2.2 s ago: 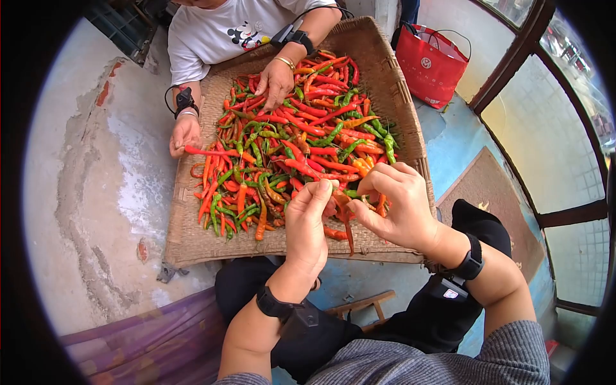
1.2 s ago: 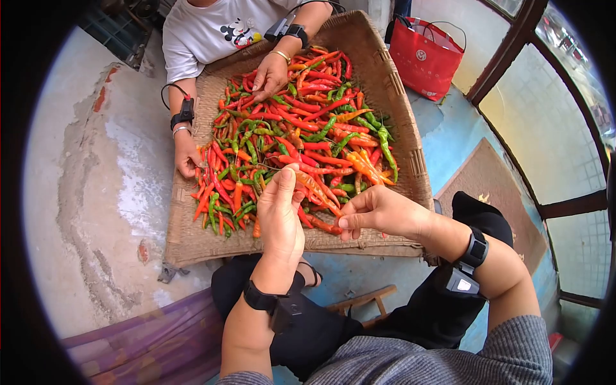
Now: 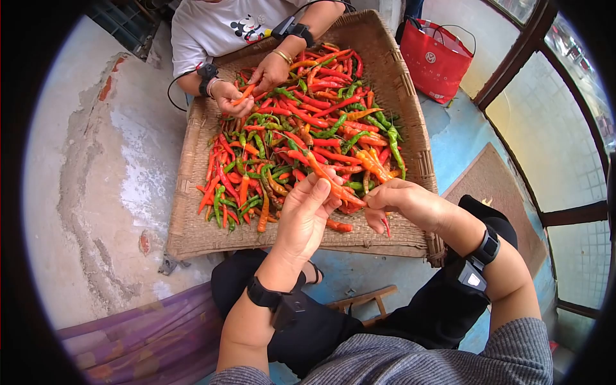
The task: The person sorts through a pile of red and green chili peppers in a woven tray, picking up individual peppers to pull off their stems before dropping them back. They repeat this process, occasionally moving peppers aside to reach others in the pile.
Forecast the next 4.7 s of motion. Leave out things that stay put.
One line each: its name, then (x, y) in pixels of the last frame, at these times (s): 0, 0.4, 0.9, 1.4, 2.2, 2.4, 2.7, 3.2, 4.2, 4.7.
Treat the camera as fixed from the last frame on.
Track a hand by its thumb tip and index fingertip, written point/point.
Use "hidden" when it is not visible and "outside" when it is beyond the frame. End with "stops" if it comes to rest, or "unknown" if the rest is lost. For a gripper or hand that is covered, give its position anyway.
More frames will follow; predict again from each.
orange-red chili pepper: (331, 184) (326, 181) (328, 182) (331, 184) (430, 299) hidden hidden hidden (416, 316) (384, 269)
left hand: (322, 180)/(331, 170) (316, 176)/(323, 165) (316, 178)/(322, 169) (316, 180)/(323, 171) (355, 327)/(344, 312) (337, 317)/(334, 319) (353, 331)/(340, 329) (337, 336)/(327, 331) (347, 338)/(323, 340) (344, 335)/(325, 347)
right hand: (370, 195)/(383, 221) (363, 204)/(362, 214) (357, 214)/(366, 217) (358, 217)/(367, 219) (446, 325)/(456, 297) (472, 305)/(461, 305) (468, 300)/(459, 302) (465, 326)/(454, 308) (457, 309)/(451, 297) (476, 337)/(459, 320)

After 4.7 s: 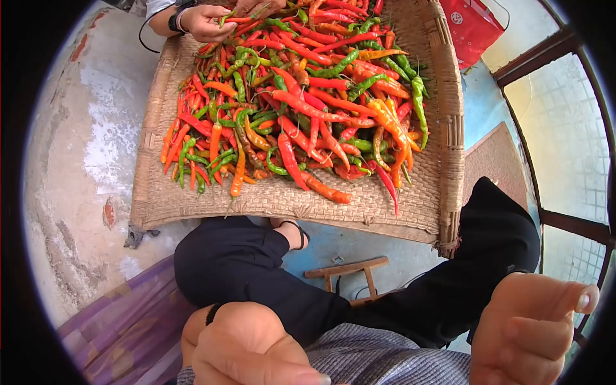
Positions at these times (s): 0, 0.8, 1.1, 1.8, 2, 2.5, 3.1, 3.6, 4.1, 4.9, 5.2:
orange-red chili pepper: (425, 334) (356, 198) (353, 151) (423, 81) (430, 53) (404, 98) (424, 38) (454, 77) (432, 38) hidden hidden
curved green chili pepper: hidden (164, 201) (164, 201) (164, 201) (164, 201) hidden hidden (276, 159) (343, 130) (385, 149) (388, 155)
left hand: outside (337, 227)/(300, 204) (332, 147)/(327, 140) (259, 63)/(277, 62) (224, 64)/(236, 62) (186, 187)/(173, 183) (180, 196)/(169, 193) (240, 176)/(226, 164) (327, 138)/(330, 141) (371, 145)/(379, 144) (380, 143)/(392, 145)
right hand: outside/(488, 377) (447, 215)/(467, 212) (407, 168)/(407, 146) (435, 105)/(422, 103) (449, 91)/(437, 90) (422, 109)/(413, 113) (442, 47)/(430, 46) (475, 61)/(466, 59) (449, 54)/(440, 43) (396, 148)/(383, 136) (400, 152)/(385, 135)

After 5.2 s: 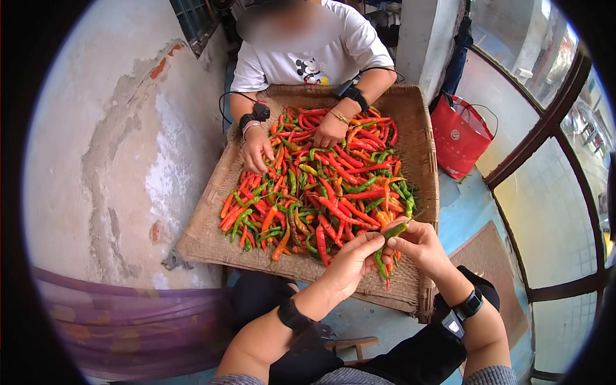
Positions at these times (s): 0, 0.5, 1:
curved green chili pepper: (383, 242) (387, 235) (395, 224)
left hand: (380, 236)/(386, 238) (386, 244)/(392, 250) (388, 249)/(396, 253)
right hand: (389, 241)/(383, 233) (389, 236)/(391, 234) (400, 222)/(401, 208)

